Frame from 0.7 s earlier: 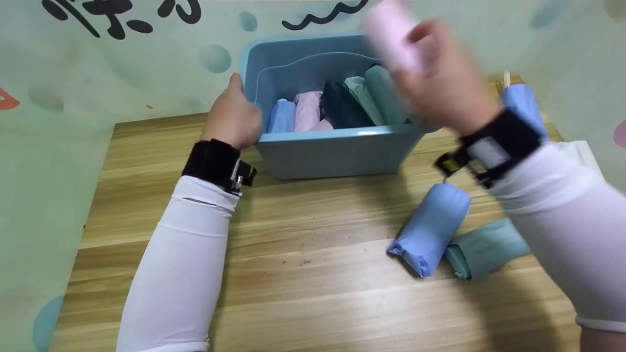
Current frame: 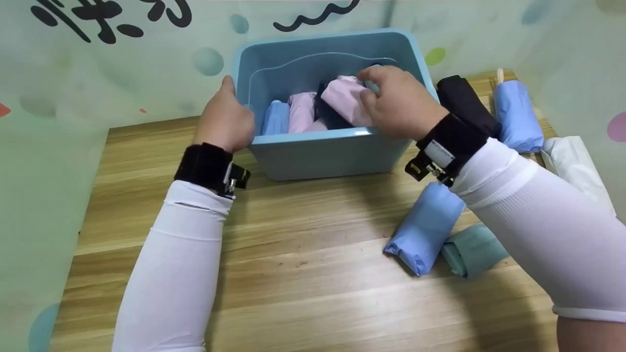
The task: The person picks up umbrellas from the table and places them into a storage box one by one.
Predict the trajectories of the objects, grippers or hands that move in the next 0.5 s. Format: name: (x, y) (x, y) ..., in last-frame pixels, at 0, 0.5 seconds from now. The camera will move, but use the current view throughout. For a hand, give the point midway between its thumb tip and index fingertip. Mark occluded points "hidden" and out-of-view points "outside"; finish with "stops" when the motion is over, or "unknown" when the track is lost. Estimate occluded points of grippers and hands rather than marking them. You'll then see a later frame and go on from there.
right hand: (358, 74) (494, 27)

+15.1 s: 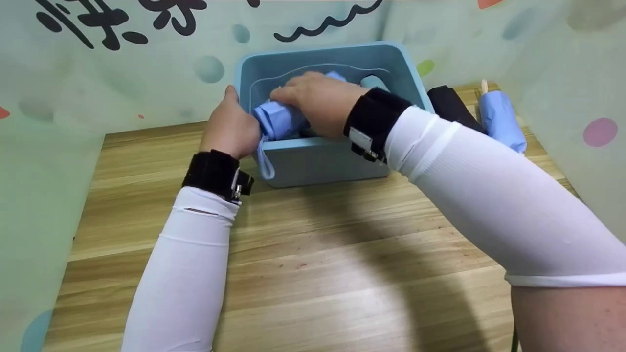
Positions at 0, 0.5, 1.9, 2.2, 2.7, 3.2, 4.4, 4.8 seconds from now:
right hand: (289, 103) (297, 114) (305, 122) (331, 95) (466, 13) (467, 89) (446, 118) (447, 122)

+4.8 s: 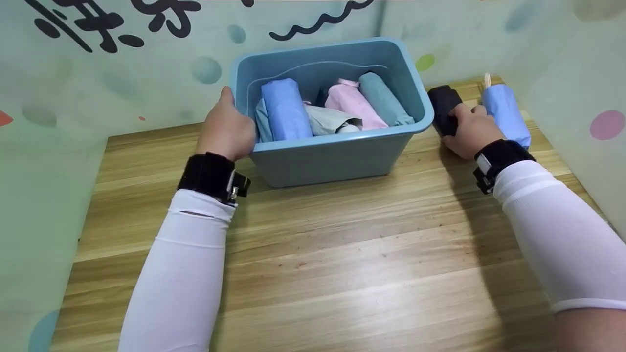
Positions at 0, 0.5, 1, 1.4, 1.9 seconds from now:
black folded umbrella: (449, 112) (448, 118) (451, 120) (470, 96) (466, 45)
right hand: (449, 118) (445, 119) (452, 113) (472, 84) (465, 34)

